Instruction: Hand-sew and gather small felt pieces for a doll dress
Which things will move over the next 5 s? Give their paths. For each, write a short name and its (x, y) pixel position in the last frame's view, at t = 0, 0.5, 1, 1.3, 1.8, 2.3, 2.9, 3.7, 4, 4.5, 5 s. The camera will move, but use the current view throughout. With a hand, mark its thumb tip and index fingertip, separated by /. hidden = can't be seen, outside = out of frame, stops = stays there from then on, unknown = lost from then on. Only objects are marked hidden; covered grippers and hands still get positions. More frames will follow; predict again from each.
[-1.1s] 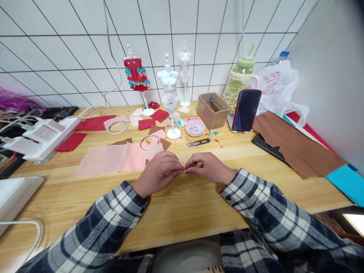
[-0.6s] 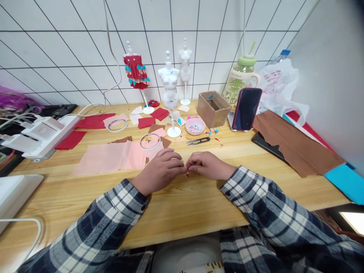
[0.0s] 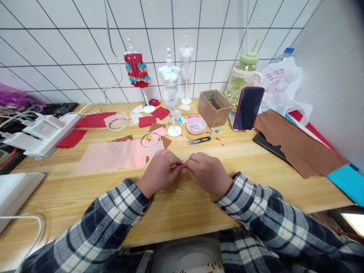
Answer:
small pleated pink and brown fabric piece: (183, 166) (179, 163) (181, 166) (184, 165) (183, 157) (184, 163) (185, 162) (188, 153) (187, 155) (188, 149) (187, 151)
left hand: (182, 165)/(182, 168) (183, 161)/(182, 164) (184, 164)/(187, 167) (185, 169)/(186, 168) (182, 159)/(180, 157) (183, 162)/(180, 161) (183, 163)/(179, 160) (181, 155)/(178, 153) (180, 154)/(177, 153) (178, 149)/(177, 148) (177, 148)/(176, 149)
right hand: (186, 167)/(188, 169) (182, 161)/(180, 155) (183, 164)/(183, 163) (187, 160)/(184, 158) (184, 161)/(183, 157) (189, 157)/(186, 159) (187, 163)/(186, 150) (184, 161)/(185, 147) (183, 162)/(184, 148) (181, 158)/(183, 145) (180, 161)/(181, 148)

